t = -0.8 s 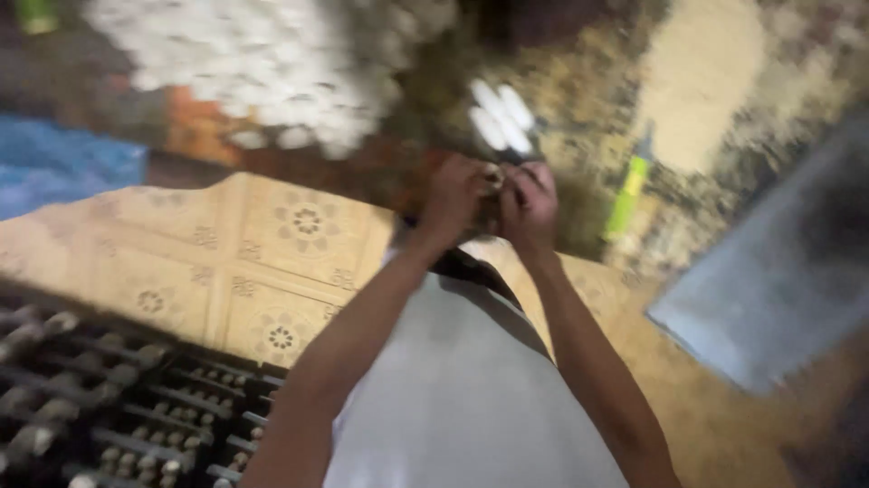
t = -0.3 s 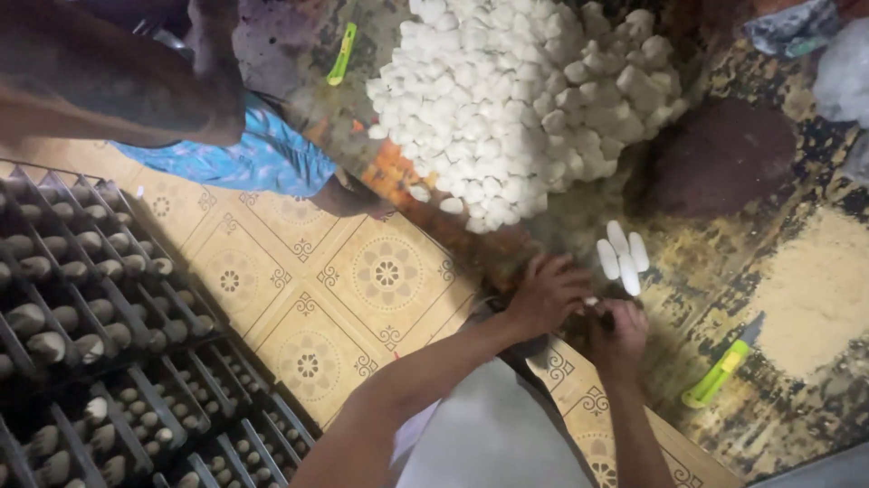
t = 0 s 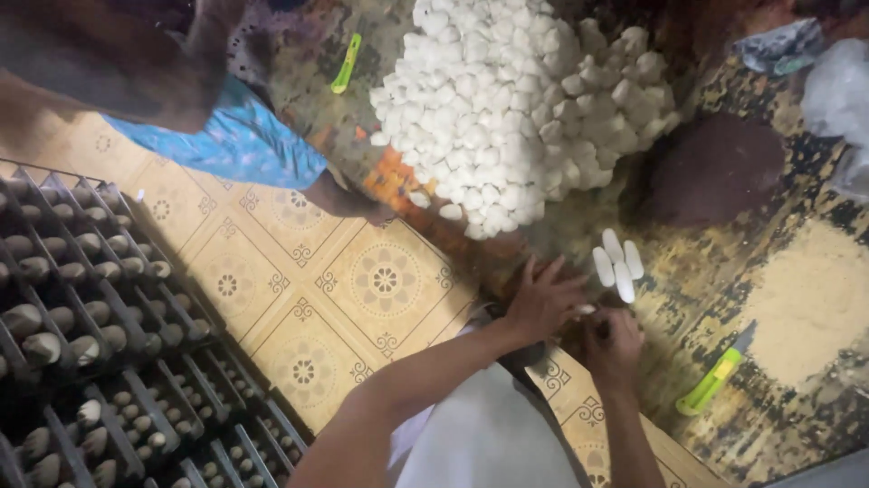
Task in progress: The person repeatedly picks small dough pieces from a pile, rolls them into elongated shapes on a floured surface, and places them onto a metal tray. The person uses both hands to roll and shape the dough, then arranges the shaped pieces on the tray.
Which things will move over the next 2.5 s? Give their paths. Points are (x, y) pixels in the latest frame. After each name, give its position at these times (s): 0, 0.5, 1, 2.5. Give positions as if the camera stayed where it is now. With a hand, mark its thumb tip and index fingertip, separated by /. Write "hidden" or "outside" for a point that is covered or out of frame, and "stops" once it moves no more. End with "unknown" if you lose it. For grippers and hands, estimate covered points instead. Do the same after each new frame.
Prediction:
small white dough piece: (585, 309) (581, 315) (590, 327) hidden
left hand: (588, 305)/(595, 284) (588, 306)/(598, 292) (588, 323)/(591, 310) (567, 234)/(574, 214)
right hand: (583, 322)/(594, 324) (579, 325)/(587, 314) (592, 331)/(599, 318) (637, 214)/(651, 214)

